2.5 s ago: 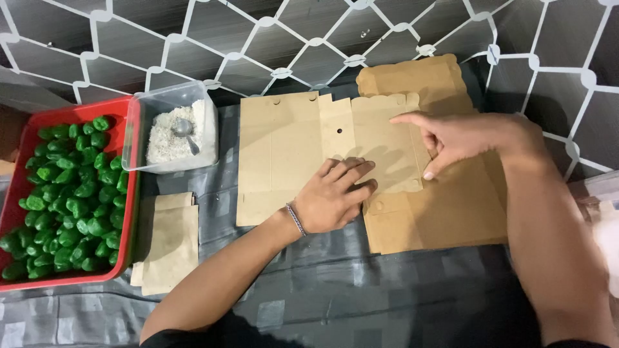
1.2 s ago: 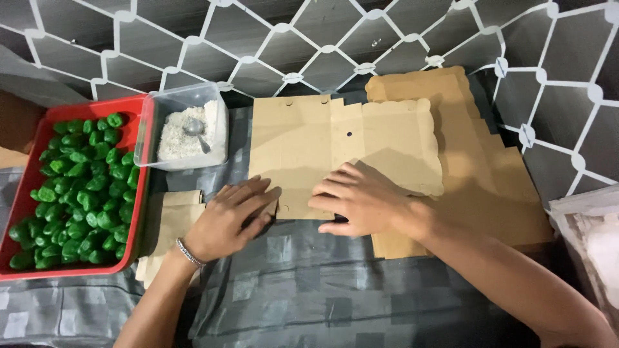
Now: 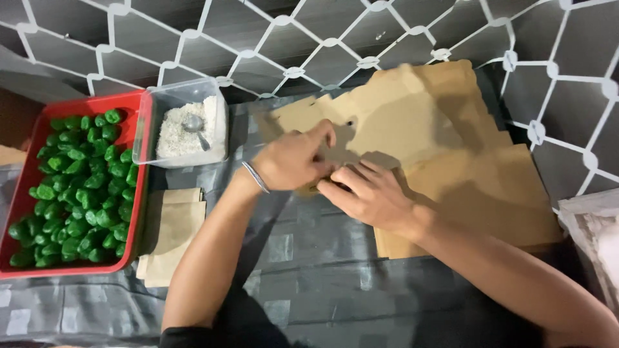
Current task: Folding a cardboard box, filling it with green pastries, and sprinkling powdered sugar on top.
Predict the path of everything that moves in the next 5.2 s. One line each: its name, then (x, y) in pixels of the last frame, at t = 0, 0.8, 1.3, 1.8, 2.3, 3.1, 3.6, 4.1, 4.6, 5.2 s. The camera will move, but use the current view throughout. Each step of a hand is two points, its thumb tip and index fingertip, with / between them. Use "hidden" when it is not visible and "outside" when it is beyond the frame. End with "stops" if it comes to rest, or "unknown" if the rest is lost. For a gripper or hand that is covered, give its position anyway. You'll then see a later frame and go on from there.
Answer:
brown cardboard box with scalloped lid: (353, 133) (367, 129) (368, 129) (370, 127) (370, 126) (369, 127) (370, 123) (366, 125) (359, 128) (367, 127)
left hand: (330, 166)/(329, 146) (310, 154)/(312, 154) (316, 157)/(324, 143) (320, 156)/(322, 151) (323, 151)/(327, 152) (325, 159)/(332, 166) (315, 165)/(326, 162) (315, 167)/(329, 160) (320, 161)/(325, 155) (314, 177)/(313, 178)
right hand: (328, 180)/(319, 180) (330, 168)/(330, 174) (328, 174)/(333, 187) (328, 167)/(341, 189) (333, 166)/(342, 187) (327, 172)/(337, 190) (322, 173)/(323, 168) (323, 180)/(321, 174) (404, 193)/(376, 154) (399, 167)/(401, 164)

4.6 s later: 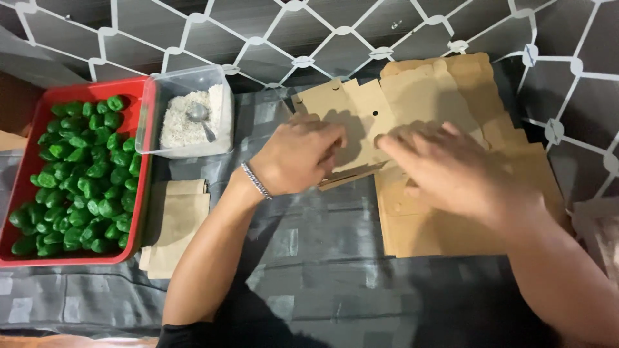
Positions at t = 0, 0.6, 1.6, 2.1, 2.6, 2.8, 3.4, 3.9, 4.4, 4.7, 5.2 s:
brown cardboard box with scalloped lid: (371, 122) (379, 121) (350, 115) (339, 115) (326, 116) (326, 116) (325, 116) (325, 116) (325, 112) stops
left hand: (330, 155)/(335, 149) (323, 172)/(321, 173) (334, 153)/(327, 157) (334, 154)/(339, 155) (334, 152)/(339, 158) (339, 150)/(342, 152) (337, 150)/(343, 153) (336, 146)/(339, 151) (333, 143)/(335, 150) (335, 141)/(339, 149) (340, 142)/(344, 150)
right hand: (415, 190)/(388, 149) (411, 163)/(412, 160) (386, 150)/(388, 150) (365, 162)/(356, 149) (351, 157)/(354, 154) (348, 155)/(352, 155) (350, 155)/(353, 156) (352, 155)/(356, 160) (353, 149)/(352, 155) (349, 152)/(354, 158) (351, 155)/(360, 166)

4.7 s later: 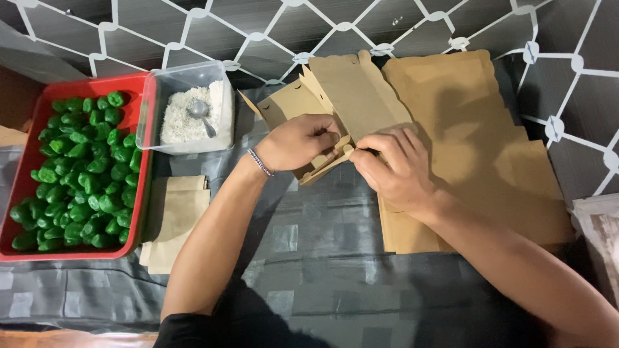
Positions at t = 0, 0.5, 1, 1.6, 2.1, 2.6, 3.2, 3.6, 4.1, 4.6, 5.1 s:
brown cardboard box with scalloped lid: (327, 106) (328, 106) (327, 108) (324, 107) (321, 112) (319, 116) (312, 126) (287, 134) (301, 145) (312, 137) (315, 128)
left hand: (337, 137)/(341, 145) (342, 138)/(346, 146) (342, 141)/(345, 148) (340, 139)/(341, 145) (345, 153)/(347, 147) (342, 152)/(339, 152) (313, 203)/(321, 177) (331, 182)/(321, 177) (351, 140)/(361, 126) (336, 140)/(351, 117) (321, 176)/(333, 156)
right hand: (351, 147)/(355, 153) (352, 150)/(362, 161) (354, 148)/(364, 163) (354, 147)/(364, 160) (355, 142)/(365, 155) (350, 156)/(356, 153) (356, 155)/(357, 156) (353, 160)/(352, 139) (355, 150)/(349, 121) (331, 191)/(350, 159) (352, 150)/(373, 147)

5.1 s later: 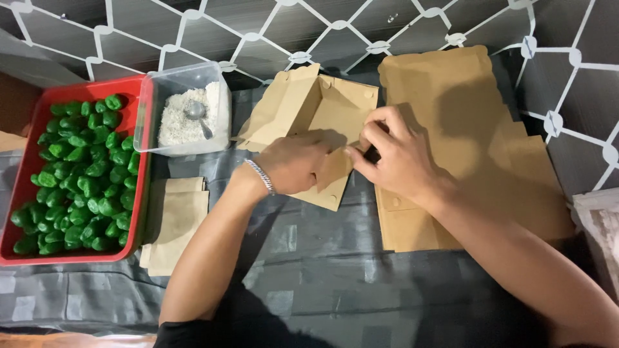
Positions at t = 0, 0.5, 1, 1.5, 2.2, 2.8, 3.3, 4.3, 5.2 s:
brown cardboard box with scalloped lid: (311, 128) (310, 125) (313, 122) (311, 115) (302, 113) (298, 109) (295, 106) (290, 114) (291, 115)
left hand: (318, 176)/(330, 155) (295, 171)/(320, 142) (282, 163)/(301, 150) (306, 149)/(307, 149) (314, 159)/(318, 145) (308, 136)/(308, 132) (306, 128)/(301, 126) (340, 132)/(345, 133) (333, 139)/(341, 142)
right hand: (349, 149)/(369, 145) (350, 166)/(346, 142) (349, 148)/(358, 136) (353, 146)/(353, 133) (353, 147)/(348, 144) (355, 152)/(345, 123) (361, 150)/(345, 149) (355, 132)/(361, 140) (358, 150)/(357, 157)

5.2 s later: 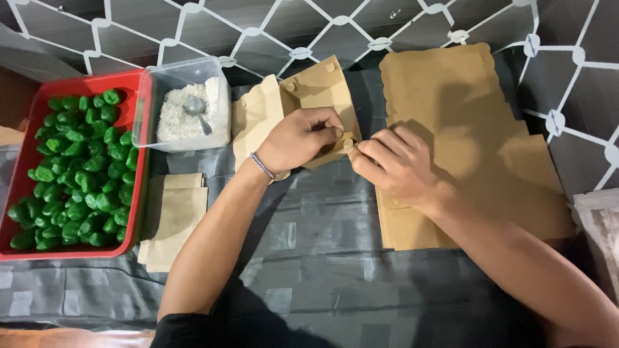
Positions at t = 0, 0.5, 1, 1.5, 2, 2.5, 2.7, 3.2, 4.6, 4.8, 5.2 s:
brown cardboard box with scalloped lid: (292, 111) (291, 111) (292, 111) (292, 111) (286, 114) (285, 116) (284, 118) (286, 122) (302, 131) (304, 130) (309, 136)
left hand: (334, 136)/(342, 139) (337, 136)/(344, 137) (336, 137)/(337, 141) (338, 134)/(342, 138) (335, 137)/(335, 144) (339, 143)/(339, 147) (336, 144)/(334, 148) (337, 148)/(334, 154) (324, 152)/(333, 131) (324, 149)/(332, 132) (328, 146)/(336, 128)
right hand: (360, 147)/(358, 154) (363, 144)/(357, 160) (366, 143)/(358, 159) (352, 139)/(361, 154) (349, 140)/(350, 154) (346, 144)/(349, 152) (343, 146)/(347, 144) (341, 156)/(350, 155) (338, 157)/(342, 161) (340, 157)/(350, 163) (348, 158)/(350, 162)

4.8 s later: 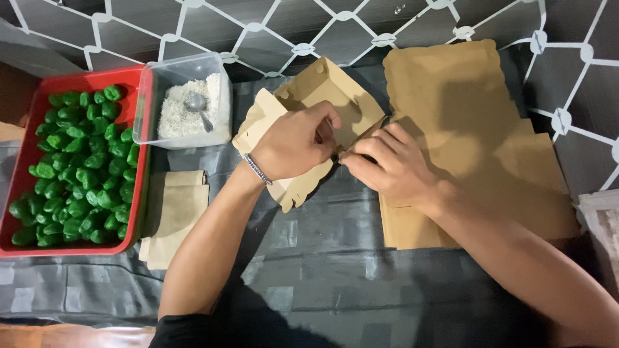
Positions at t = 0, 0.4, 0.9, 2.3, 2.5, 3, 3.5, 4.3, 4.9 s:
brown cardboard box with scalloped lid: (306, 128) (312, 134) (307, 134) (303, 154) (316, 127) (325, 98) (308, 93) (308, 91) (312, 87)
left hand: (326, 147)/(335, 130) (330, 144)/(339, 126) (329, 146)/(347, 133) (324, 135)/(336, 99) (312, 135)/(310, 109) (309, 160)/(320, 136) (293, 111)/(293, 82) (308, 101)/(309, 70) (301, 97)/(314, 78)
right hand: (343, 156)/(352, 162) (350, 157)/(353, 160) (341, 160)/(348, 165) (337, 167)/(344, 165) (343, 152)/(349, 148) (345, 143)/(349, 121) (337, 140)/(342, 116) (319, 109)/(322, 99) (323, 97)/(332, 82)

